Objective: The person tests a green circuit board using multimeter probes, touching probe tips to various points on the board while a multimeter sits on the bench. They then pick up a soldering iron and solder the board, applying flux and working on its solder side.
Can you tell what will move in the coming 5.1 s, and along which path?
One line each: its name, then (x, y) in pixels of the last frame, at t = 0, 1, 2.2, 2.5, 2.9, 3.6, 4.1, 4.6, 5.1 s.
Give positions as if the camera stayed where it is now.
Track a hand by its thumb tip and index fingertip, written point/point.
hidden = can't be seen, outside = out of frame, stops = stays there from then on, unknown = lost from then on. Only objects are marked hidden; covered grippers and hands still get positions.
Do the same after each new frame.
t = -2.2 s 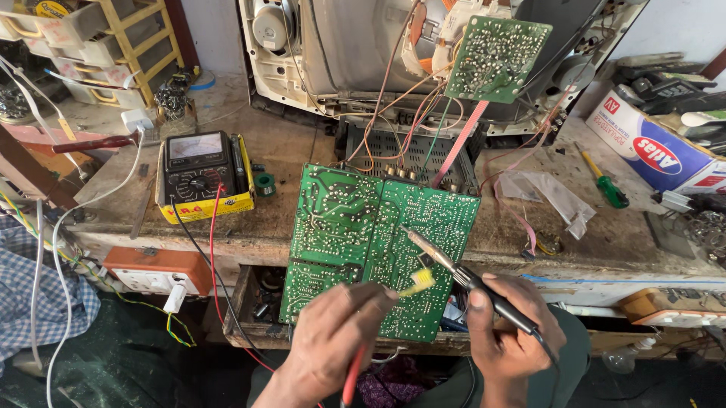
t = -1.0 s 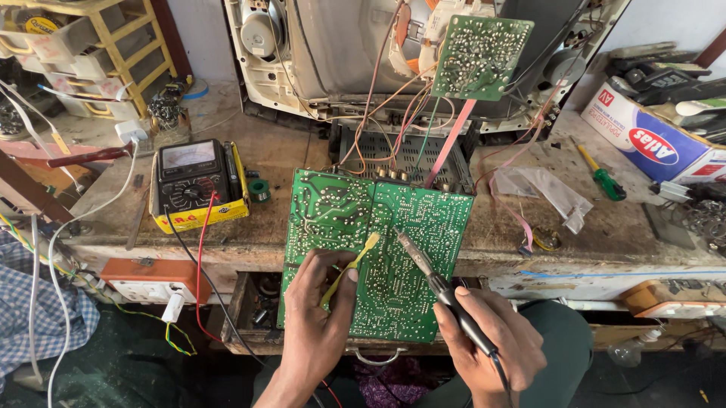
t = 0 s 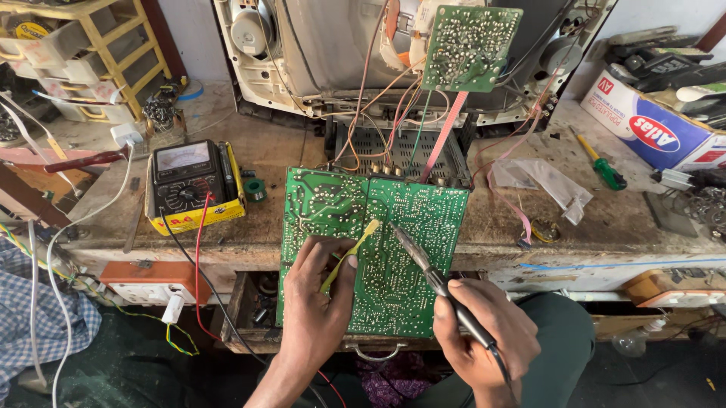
soldering iron with black handle: (440, 286) (472, 249) (463, 237) (453, 259) (456, 271) (469, 277) (545, 291) (548, 300) (604, 297)
yellow toothbrush: (352, 253) (338, 259) (342, 243) (348, 238) (358, 235) (370, 236) (354, 240) (330, 272) (326, 275)
left hand: (350, 257)/(352, 244) (338, 266)/(341, 251) (341, 249)/(343, 235) (349, 243)/(351, 229) (356, 241)/(356, 224) (356, 241)/(362, 232) (343, 245)/(348, 235) (333, 277)/(330, 267) (328, 281)/(325, 272)
right hand: (444, 293)/(462, 279) (489, 252)/(498, 241) (475, 242)/(487, 225) (457, 268)/(475, 254) (467, 281)/(482, 270) (490, 288)/(501, 276) (586, 305)/(572, 303) (576, 309)/(562, 319) (648, 309)/(612, 306)

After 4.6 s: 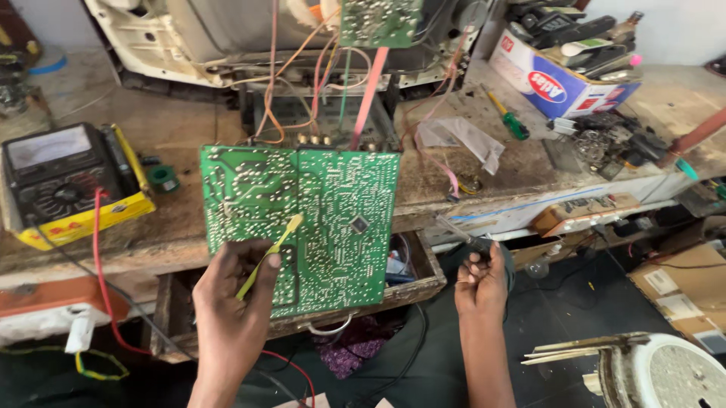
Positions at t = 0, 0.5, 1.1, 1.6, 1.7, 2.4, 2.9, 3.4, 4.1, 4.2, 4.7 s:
soldering iron with black handle: (475, 243) (519, 231) (517, 191) (448, 233) (420, 240) (403, 229) (398, 224) (404, 217) (397, 215) (394, 217) (386, 232)
yellow toothbrush: (270, 254) (267, 258) (269, 256) (272, 256) (270, 254) (269, 255) (271, 256) (269, 258) (279, 225) (286, 218) (299, 203)
left hand: (274, 259)/(269, 249) (269, 264)/(265, 255) (271, 262)/(268, 250) (272, 263)/(269, 250) (269, 263)/(267, 250) (269, 265)/(266, 249) (272, 264)/(269, 249) (270, 266)/(269, 250) (275, 233)/(277, 217) (279, 225)/(283, 211) (290, 210)/(288, 203)
right hand: (497, 246)/(488, 256) (551, 235)/(524, 237) (538, 185)/(523, 202) (477, 239)/(473, 232) (444, 243)/(446, 231) (414, 234)/(425, 218) (409, 231)/(421, 216) (420, 220)/(428, 207) (409, 219)/(419, 202) (404, 224)/(414, 208) (390, 240)/(410, 228)

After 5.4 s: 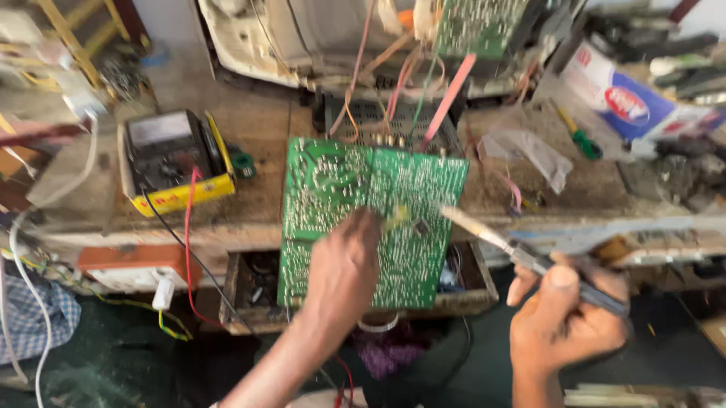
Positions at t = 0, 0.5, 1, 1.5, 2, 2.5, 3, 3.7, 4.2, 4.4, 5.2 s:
soldering iron with black handle: (528, 261) (476, 246) (460, 246) (457, 249) (516, 261) (484, 234) (477, 227) (481, 231) (475, 237) (476, 239) (457, 262)
yellow toothbrush: (383, 224) (347, 212) (361, 209) (366, 198) (359, 204) (241, 209) (273, 223) stops
left hand: (359, 233)/(371, 220) (336, 217)/(338, 213) (339, 217)/(348, 203) (356, 212)/(356, 209) (350, 210)/(350, 213) (248, 221)/(243, 219) (277, 235)/(274, 231) (281, 236)/(281, 229) stops
right hand: (563, 268)/(564, 261) (499, 253)/(504, 243) (476, 254)/(487, 243) (476, 259)/(486, 246) (550, 268)/(546, 268) (522, 230)/(503, 242) (515, 226)/(496, 242) (523, 231)/(500, 243) (512, 240)/(500, 244) (508, 242)/(497, 247) (466, 277)/(480, 263)

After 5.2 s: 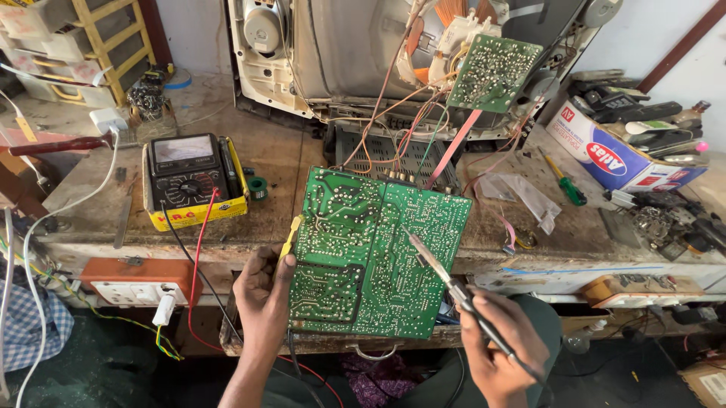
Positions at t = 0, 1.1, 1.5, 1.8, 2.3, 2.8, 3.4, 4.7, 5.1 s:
soldering iron with black handle: (459, 295) (450, 300) (450, 300) (469, 289) (490, 271) (487, 250) (490, 244) (502, 230) (496, 229)
right hand: (468, 309)/(481, 296) (453, 320)/(461, 306) (456, 317)/(464, 306) (477, 306)/(483, 299) (529, 272)/(517, 275) (527, 244)/(511, 260) (532, 232)/(516, 255) (529, 218)/(533, 227) (524, 219)/(520, 228)

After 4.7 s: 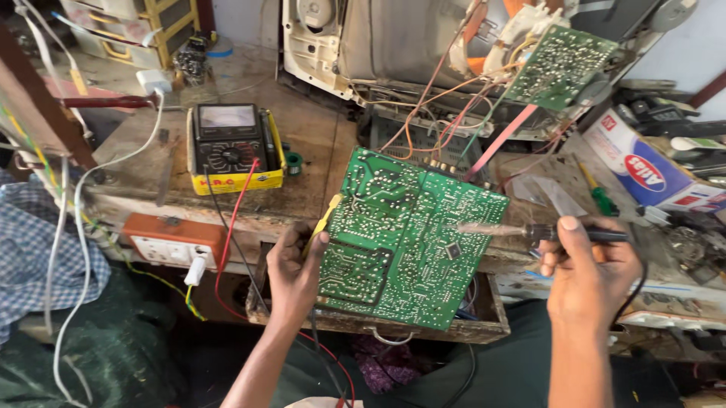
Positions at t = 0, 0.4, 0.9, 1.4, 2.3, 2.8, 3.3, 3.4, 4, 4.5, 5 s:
soldering iron with black handle: (539, 232) (531, 230) (526, 231) (505, 237) (517, 251) (514, 255) (493, 266) (506, 273) (492, 284) stops
yellow toothbrush: (321, 224) (322, 223) (321, 224) (322, 224) (320, 224) (322, 225) (319, 229) (319, 227) (317, 226) (320, 227) (412, 210)
left hand: (324, 235)/(321, 230) (324, 236)/(322, 227) (324, 235)/(323, 227) (325, 235)/(324, 228) (324, 235)/(322, 229) (324, 236)/(324, 231) (321, 239)/(320, 232) (321, 239)/(319, 233) (321, 238)/(319, 229) (323, 236)/(319, 228) (401, 225)/(407, 212)
right hand: (570, 223)/(572, 233) (564, 223)/(557, 233) (559, 223)/(554, 232) (529, 223)/(527, 235) (552, 251)/(538, 266) (547, 255)/(532, 271) (522, 267)/(510, 277) (534, 278)/(523, 287) (508, 292)/(513, 282) (479, 286)/(504, 271) (484, 288)/(507, 275)

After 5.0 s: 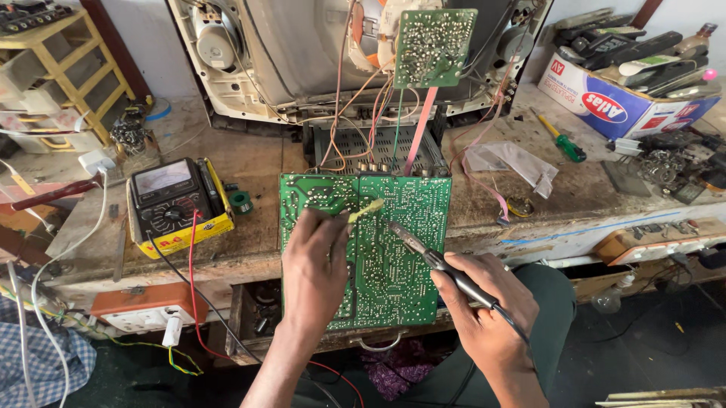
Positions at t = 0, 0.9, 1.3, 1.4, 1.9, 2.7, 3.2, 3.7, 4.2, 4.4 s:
soldering iron with black handle: (445, 269) (556, 273) (579, 278) (592, 262) (579, 223) (484, 232) (478, 232) (478, 232) (476, 235) (472, 235)
yellow toothbrush: (353, 216) (266, 262) (255, 263) (251, 263) (256, 261) (271, 265) (271, 269) stops
left hand: (346, 234)/(349, 220) (267, 270)/(257, 259) (254, 270)/(245, 263) (250, 273)/(241, 267) (255, 270)/(243, 258) (282, 269)/(281, 269) (284, 270)/(286, 263) stops
right hand: (436, 276)/(452, 257) (586, 275)/(570, 293) (612, 271)/(593, 285) (629, 265)/(606, 272) (590, 220)/(590, 225) (519, 221)/(501, 240) (511, 224)/(492, 241) (509, 223)/(491, 242) (505, 224)/(495, 240) (499, 222)/(491, 241)

